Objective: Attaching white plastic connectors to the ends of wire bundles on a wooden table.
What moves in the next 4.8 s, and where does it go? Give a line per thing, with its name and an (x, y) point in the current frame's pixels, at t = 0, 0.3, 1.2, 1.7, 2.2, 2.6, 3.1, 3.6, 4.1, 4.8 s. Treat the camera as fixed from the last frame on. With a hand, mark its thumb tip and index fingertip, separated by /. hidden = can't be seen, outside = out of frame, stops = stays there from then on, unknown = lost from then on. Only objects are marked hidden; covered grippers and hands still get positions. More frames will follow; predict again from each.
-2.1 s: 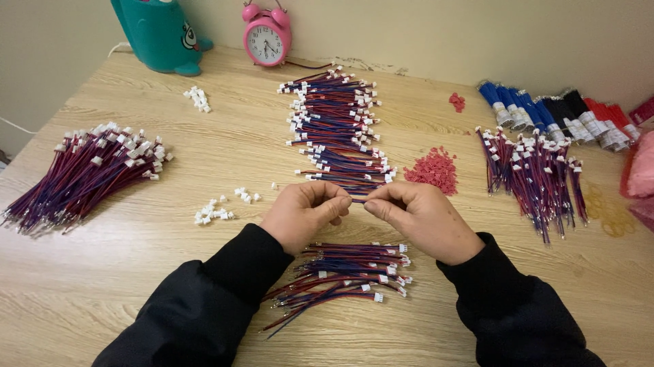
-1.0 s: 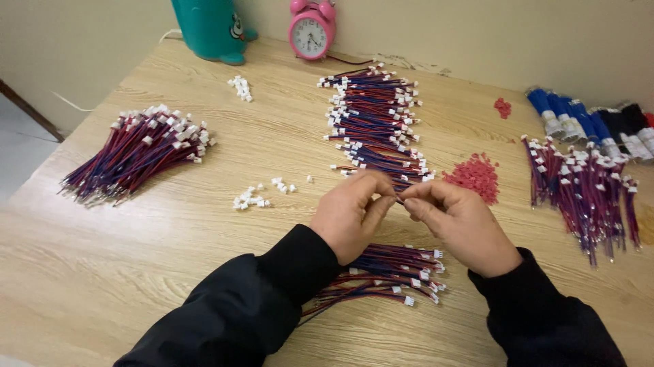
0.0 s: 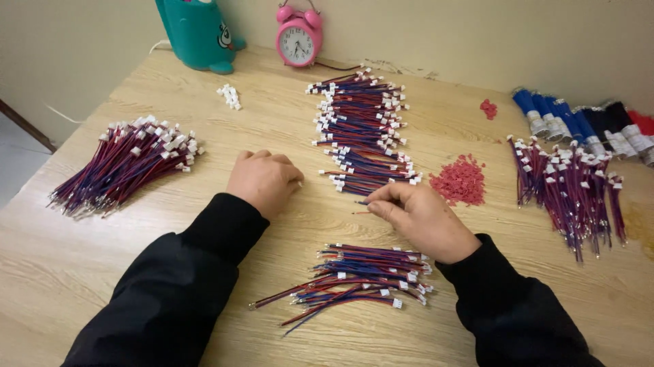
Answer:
small white plastic connector: (299, 185) (314, 188) (362, 198) (365, 200) (369, 203) (367, 204) (365, 202) (363, 202) (363, 200) (368, 202)
left hand: (297, 186)/(297, 181) (311, 190)/(306, 183) (358, 194)/(364, 190) (360, 196)/(365, 193) (365, 200)/(368, 198) (362, 198)/(366, 198) (363, 196)/(365, 197) (360, 195)/(364, 195) (358, 195)/(363, 193) (365, 200)/(367, 197)
right hand: (372, 204)/(369, 201) (374, 207)/(372, 206) (383, 208)/(380, 207) (384, 206)/(381, 207) (384, 203)/(383, 202) (382, 203)/(379, 206) (379, 202)/(379, 201) (379, 204)/(379, 204) (380, 205)/(381, 209) (386, 204)/(384, 209)

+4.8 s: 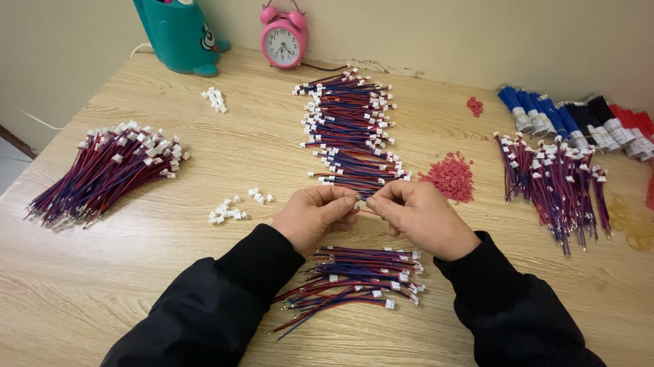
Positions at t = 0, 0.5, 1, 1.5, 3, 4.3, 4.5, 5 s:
small white plastic connector: (358, 203) (357, 203) (355, 201) (355, 201) (358, 203) (359, 202) (357, 199) (346, 192)
left hand: (354, 201)/(357, 197) (356, 202)/(358, 199) (352, 199)/(354, 195) (349, 198)/(353, 194) (352, 200)/(357, 196) (355, 200)/(359, 196) (353, 197)/(357, 192) (342, 190)/(347, 187)
right hand: (375, 204)/(374, 209) (372, 200)/(371, 204) (371, 204)/(370, 206) (371, 205)/(372, 208) (370, 207)/(372, 209) (366, 205)/(367, 208) (368, 201)/(364, 203) (359, 198)/(355, 199)

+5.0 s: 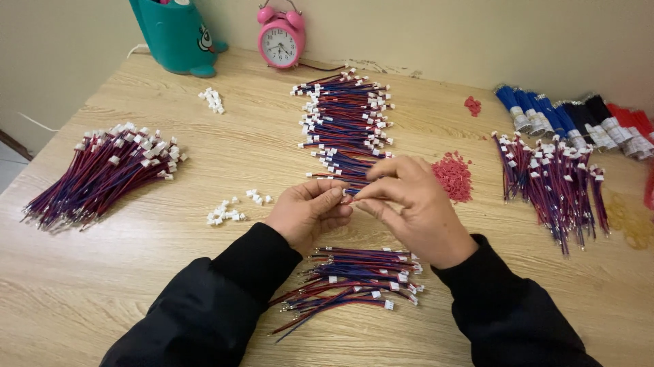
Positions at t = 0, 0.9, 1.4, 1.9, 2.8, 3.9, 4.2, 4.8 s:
small white plastic connector: (344, 193) (346, 195) (348, 195) (349, 194) (326, 201) (323, 199) hidden hidden
red and blue wire pair with white plug: hidden hidden hidden hidden (358, 251) (368, 246) (374, 215) (367, 216)
left hand: (340, 191)/(345, 188) (342, 193)/(348, 190) (343, 194)/(348, 191) (347, 195)/(349, 191) (331, 186)/(335, 172) (368, 225)/(376, 216) (370, 228)/(381, 223) (378, 227)/(376, 206)
right hand: (358, 200)/(354, 201) (365, 198)/(367, 200) (366, 199)/(367, 202) (356, 197)/(361, 202) (391, 264)/(395, 253) (393, 252)/(392, 235) (386, 232)/(380, 206) (386, 212)/(383, 207)

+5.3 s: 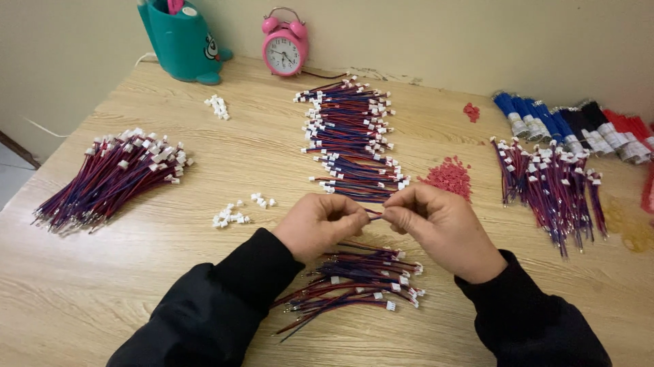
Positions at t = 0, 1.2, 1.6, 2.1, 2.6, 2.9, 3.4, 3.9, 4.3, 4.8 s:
small white plastic connector: (272, 202) (272, 202) (272, 202) (272, 202) (302, 205) (322, 207) (356, 210) stops
left hand: (363, 222)/(366, 223) (360, 213)/(361, 211) (357, 202)/(360, 205) (358, 209)/(361, 206) (272, 203)/(273, 195) (283, 199)/(281, 194) (355, 213)/(357, 203) (360, 216)/(358, 213) (359, 217)/(363, 215) (353, 207)/(360, 203)
right hand: (386, 212)/(384, 207) (382, 211)/(380, 215) (382, 206)/(379, 209) (376, 212)/(371, 209) (379, 216)/(374, 218) (379, 217)/(375, 217) (378, 218)/(375, 216) (377, 215)/(372, 213) (377, 220)/(377, 218) (382, 218)/(380, 218)

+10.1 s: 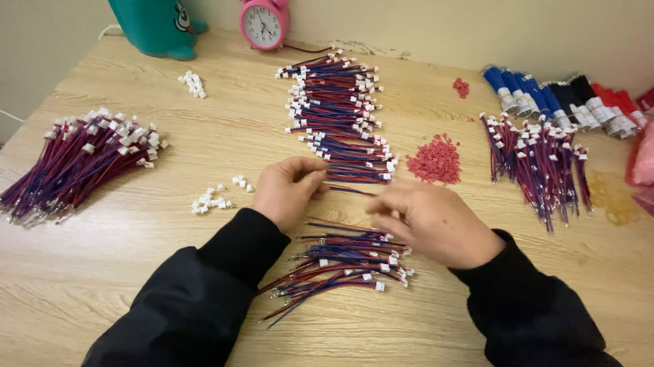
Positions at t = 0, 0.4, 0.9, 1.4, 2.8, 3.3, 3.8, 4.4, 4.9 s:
small white plastic connector: (325, 183) hidden hidden hidden hidden (306, 184) (306, 184) hidden hidden
red and blue wire pair with white plug: (345, 224) (345, 224) (373, 206) (373, 185) (361, 185) (359, 194) stops
small white plastic connector: (249, 188) (249, 188) (249, 188) (249, 188) (249, 188) hidden hidden hidden (345, 193)
left hand: (325, 175)/(328, 167) (340, 189)/(349, 174) (362, 215)/(368, 206) (332, 192)/(339, 191) (346, 188)/(348, 186) (305, 176)/(308, 164) (251, 188)/(255, 184) (342, 198)/(342, 186) (341, 196)/(343, 185)
right hand: (372, 217)/(375, 217) (386, 233)/(389, 229) (388, 210)/(380, 206) (414, 188)/(410, 171) (371, 188)/(364, 181) (366, 195)/(361, 197) (366, 200)/(363, 201) stops

